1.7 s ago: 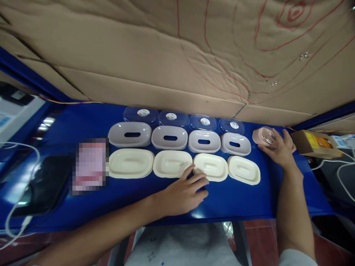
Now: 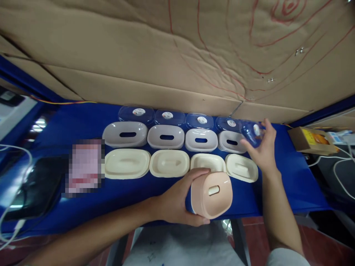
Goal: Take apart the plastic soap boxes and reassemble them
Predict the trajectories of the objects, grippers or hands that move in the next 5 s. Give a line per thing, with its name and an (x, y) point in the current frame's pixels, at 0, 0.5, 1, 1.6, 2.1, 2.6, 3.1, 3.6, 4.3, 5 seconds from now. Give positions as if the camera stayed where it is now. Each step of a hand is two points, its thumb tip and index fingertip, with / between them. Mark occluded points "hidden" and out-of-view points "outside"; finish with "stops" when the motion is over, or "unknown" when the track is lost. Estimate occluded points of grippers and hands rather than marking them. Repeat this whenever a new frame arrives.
pink slotted soap tray: (212, 194) (211, 190) (211, 190) (210, 192) (210, 194) (205, 181) (207, 171) (210, 168) (251, 135) (258, 146)
cream soap box base: hidden hidden hidden hidden hidden hidden hidden (201, 182) (208, 179) (208, 182)
left hand: (207, 226)/(207, 170) (205, 214)/(206, 167) (206, 215)/(208, 168) (207, 217)/(210, 169) (208, 220)/(211, 170) (208, 213)/(201, 159) (205, 195)/(196, 153) (205, 195)/(196, 151) (205, 203)/(204, 161) (206, 206)/(208, 164)
right hand: (241, 142)/(264, 120) (246, 138)/(259, 128) (249, 141)/(255, 130) (252, 137)/(252, 128) (246, 136)/(247, 126) (222, 188)/(211, 154) (210, 198)/(206, 156) (218, 190)/(210, 154) (244, 141)/(257, 126) (252, 151)/(259, 142)

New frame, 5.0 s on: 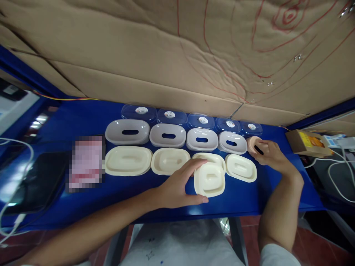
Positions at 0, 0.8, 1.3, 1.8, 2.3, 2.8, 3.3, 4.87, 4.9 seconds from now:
cream soap box base: (210, 180) (212, 180) (212, 181) (212, 181) (210, 178) (211, 176) (211, 173) (222, 146) (223, 146)
left hand: (207, 203)/(209, 162) (207, 203)/(209, 163) (207, 204)/(209, 164) (207, 204)/(209, 164) (209, 202)/(210, 161) (208, 204)/(207, 160) (207, 198)/(207, 158) (199, 179)/(205, 177) (199, 180)/(205, 177)
right hand: (251, 152)/(258, 144) (256, 154)/(251, 143) (256, 154)/(249, 142) (250, 146)/(244, 141) (218, 184)/(211, 151) (211, 197)/(206, 156) (209, 192)/(208, 153) (216, 159)/(233, 133) (217, 159)/(232, 133)

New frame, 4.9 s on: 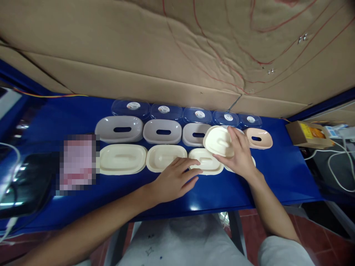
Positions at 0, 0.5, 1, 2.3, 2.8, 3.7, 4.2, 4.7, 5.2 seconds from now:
cream soap box base: (219, 141) (221, 143) hidden (270, 165) stops
grey slotted soap tray: (119, 129) (119, 129) (119, 129) (119, 129) (119, 129) (120, 131) (121, 129) (123, 112) (129, 104)
left hand: (196, 176)/(201, 173) (197, 177)/(202, 175) (198, 177)/(202, 175) (191, 173)/(193, 176) (150, 139)/(140, 117) (141, 126)/(128, 114) (144, 133)/(131, 114) (144, 119)/(128, 100) (148, 109)/(135, 95)

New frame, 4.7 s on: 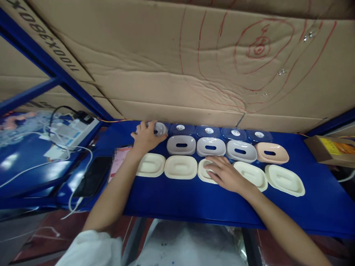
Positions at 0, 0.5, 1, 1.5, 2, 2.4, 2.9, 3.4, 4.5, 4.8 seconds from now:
grey slotted soap tray: (153, 130) (157, 124) (156, 127) (156, 127) (158, 123) (156, 124) (143, 124) (142, 141) (154, 143) (154, 143)
left hand: (166, 134)/(156, 122) (169, 127)/(161, 118) (168, 131)/(162, 123) (168, 136)/(163, 122) (165, 130)/(162, 119) (163, 130)/(160, 121) (154, 130)/(148, 120) (153, 149)/(152, 138) (164, 151)/(162, 141) (165, 162)/(164, 148)

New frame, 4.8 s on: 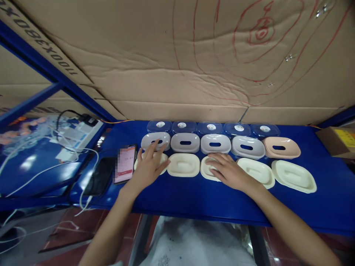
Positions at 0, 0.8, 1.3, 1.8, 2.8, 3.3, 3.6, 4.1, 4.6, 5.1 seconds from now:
grey slotted soap tray: (156, 142) (156, 140) (153, 159) (155, 162) (200, 190) (197, 190) (197, 190) (197, 183) (199, 190) (195, 191)
clear soap box lid with sticker: (159, 126) (159, 126) (159, 126) (159, 126) (159, 126) (161, 126) (161, 128) (187, 154) (199, 183) (195, 185)
left hand: (167, 160)/(166, 146) (163, 149)/(162, 132) (156, 168)/(160, 150) (158, 172)/(161, 154) (208, 213)/(203, 182) (163, 128)/(160, 119) (165, 135)/(159, 122) (188, 171)/(183, 140) (200, 206)/(205, 177) (187, 209)/(204, 176)
right hand: (212, 170)/(205, 165) (212, 170)/(204, 165) (210, 171)/(203, 167) (203, 184)/(196, 175) (208, 172)/(202, 169) (200, 196)/(197, 188) (202, 191)/(198, 188) (214, 185)/(207, 178) (202, 211)/(192, 184) (203, 204)/(196, 187)

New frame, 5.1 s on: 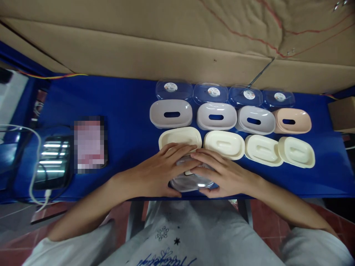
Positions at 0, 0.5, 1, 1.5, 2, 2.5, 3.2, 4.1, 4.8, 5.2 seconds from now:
grey slotted soap tray: (192, 177) (194, 180) (193, 180) (199, 180) (197, 178) (198, 178) (200, 181) (201, 182) (188, 153) (144, 101)
clear soap box lid with sticker: (192, 172) (194, 176) (194, 175) (199, 176) (197, 174) (197, 173) (199, 178) (200, 178) (187, 150) (143, 97)
left hand: (182, 193)/(204, 160) (178, 184)/(200, 169) (180, 187)/(201, 170) (188, 190)/(205, 170) (191, 185)/(206, 168) (192, 192)/(207, 165) (192, 195)/(204, 171) (196, 193)/(207, 172) (182, 165)/(188, 143) (158, 128)/(134, 88)
right hand: (201, 188)/(192, 172) (201, 191)/(190, 178) (203, 190)/(190, 180) (202, 193)/(192, 179) (197, 193)/(191, 177) (212, 204)/(197, 170) (205, 185)/(197, 172) (206, 179)/(193, 166) (216, 169)/(214, 141) (208, 168)/(203, 149)

